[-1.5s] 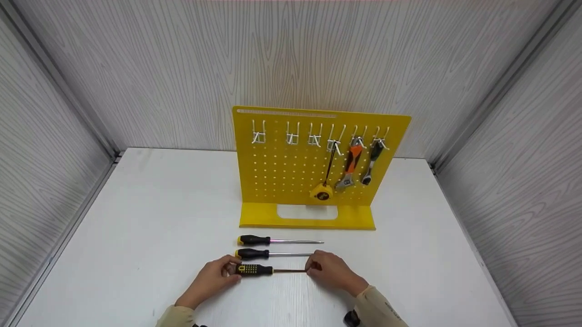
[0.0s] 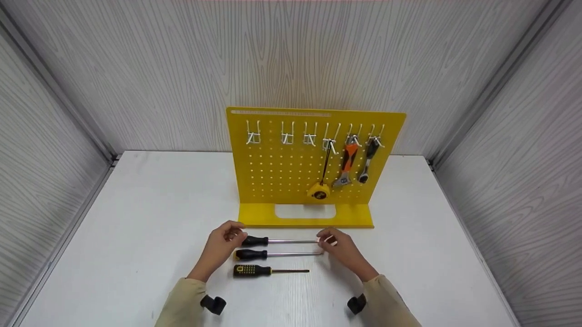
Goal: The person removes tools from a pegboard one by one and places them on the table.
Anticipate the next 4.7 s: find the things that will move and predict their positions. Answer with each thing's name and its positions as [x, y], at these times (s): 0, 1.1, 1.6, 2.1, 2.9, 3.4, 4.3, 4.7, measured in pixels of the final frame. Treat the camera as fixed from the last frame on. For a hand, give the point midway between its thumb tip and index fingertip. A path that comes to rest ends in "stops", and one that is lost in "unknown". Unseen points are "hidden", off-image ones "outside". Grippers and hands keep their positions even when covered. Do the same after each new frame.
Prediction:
yellow tape measure with black strap: [318, 192] [318, 192] [318, 192] [318, 192] [314, 196] [317, 198] [319, 206] [320, 220]
left hand: [244, 226] [282, 175] [308, 160] [323, 157] [323, 156] [325, 159] [329, 169] [322, 182]
right hand: [314, 235] [324, 203] [323, 195] [322, 192] [317, 195] [320, 195] [324, 204] [325, 216]

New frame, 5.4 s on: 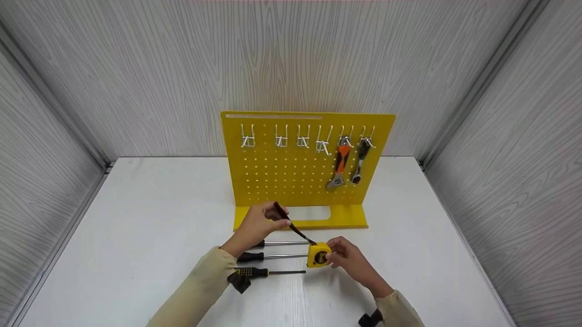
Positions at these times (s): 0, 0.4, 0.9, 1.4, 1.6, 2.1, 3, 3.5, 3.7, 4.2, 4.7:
yellow tape measure with black strap: [318, 255] [315, 268] [309, 283] [304, 294] [303, 296] [302, 295] stops
left hand: [286, 215] [269, 234] [254, 261] [248, 284] [246, 289] [243, 293] [240, 296] [239, 296] [238, 295] [238, 295] [237, 291]
right hand: [321, 245] [317, 256] [307, 267] [300, 278] [299, 281] [297, 279] [299, 289] [301, 287] [300, 287] [301, 287] [310, 274]

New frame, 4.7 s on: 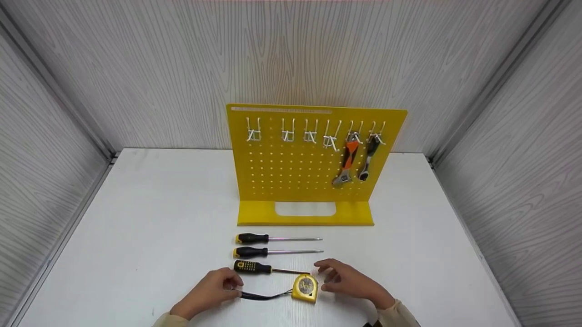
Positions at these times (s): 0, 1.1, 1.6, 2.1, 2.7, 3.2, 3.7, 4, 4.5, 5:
orange-handled adjustable wrench: [347, 160] [347, 160] [347, 160] [347, 160] [348, 159] [347, 163] [347, 168] [350, 172] [354, 173] [353, 180]
left hand: [239, 286] [289, 184] [322, 162] [338, 156] [346, 150] [346, 151] [347, 153] [348, 158] [352, 161] [351, 168]
right hand: [314, 271] [342, 198] [343, 184] [341, 179] [342, 177] [342, 182] [341, 189] [343, 192] [345, 192] [346, 199]

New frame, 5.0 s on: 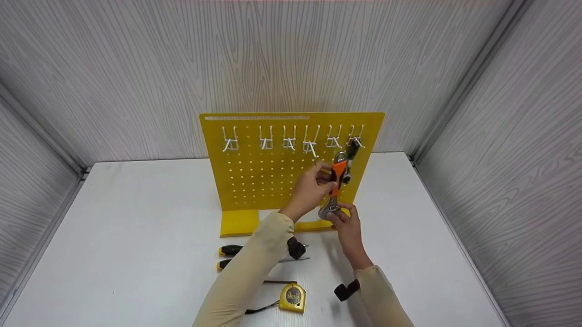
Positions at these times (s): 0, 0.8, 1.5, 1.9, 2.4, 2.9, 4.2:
orange-handled adjustable wrench: [336, 184] [327, 204] [329, 216] [332, 223] [339, 235] [345, 240] [347, 241]
left hand: [332, 173] [322, 191] [315, 204] [314, 215] [321, 229] [323, 237] [324, 239]
right hand: [330, 204] [330, 220] [344, 226] [357, 224] [367, 232] [370, 231] [371, 238]

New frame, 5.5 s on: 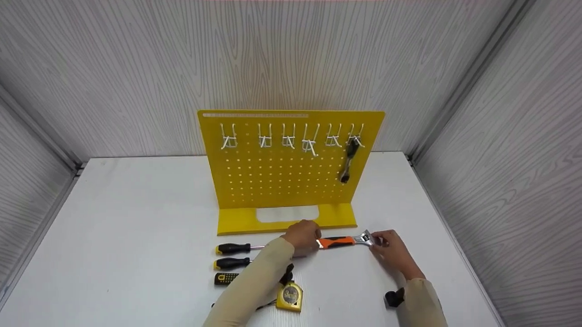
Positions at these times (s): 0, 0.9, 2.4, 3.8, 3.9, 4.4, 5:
black-handled ratchet wrench: [348, 160] [348, 160] [349, 159] [352, 167] [353, 167] [359, 173] [352, 197]
left hand: [316, 238] [319, 188] [346, 149] [351, 152] [352, 153] [358, 159] [352, 177]
right hand: [368, 237] [358, 200] [338, 175] [338, 183] [339, 183] [342, 187] [340, 210]

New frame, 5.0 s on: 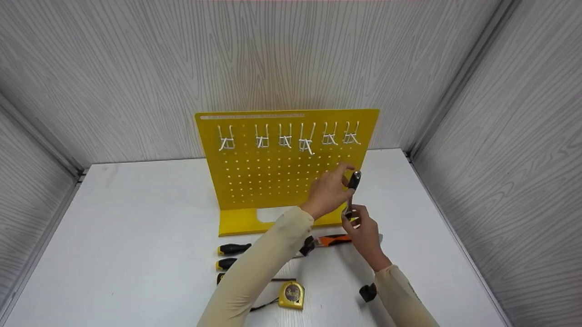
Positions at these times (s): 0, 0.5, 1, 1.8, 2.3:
black-handled ratchet wrench: [351, 194] [347, 220] [344, 241] [353, 258] [355, 259]
left hand: [350, 175] [341, 201] [332, 228] [329, 252] [331, 260]
right hand: [340, 208] [341, 231] [348, 248] [366, 258] [368, 255]

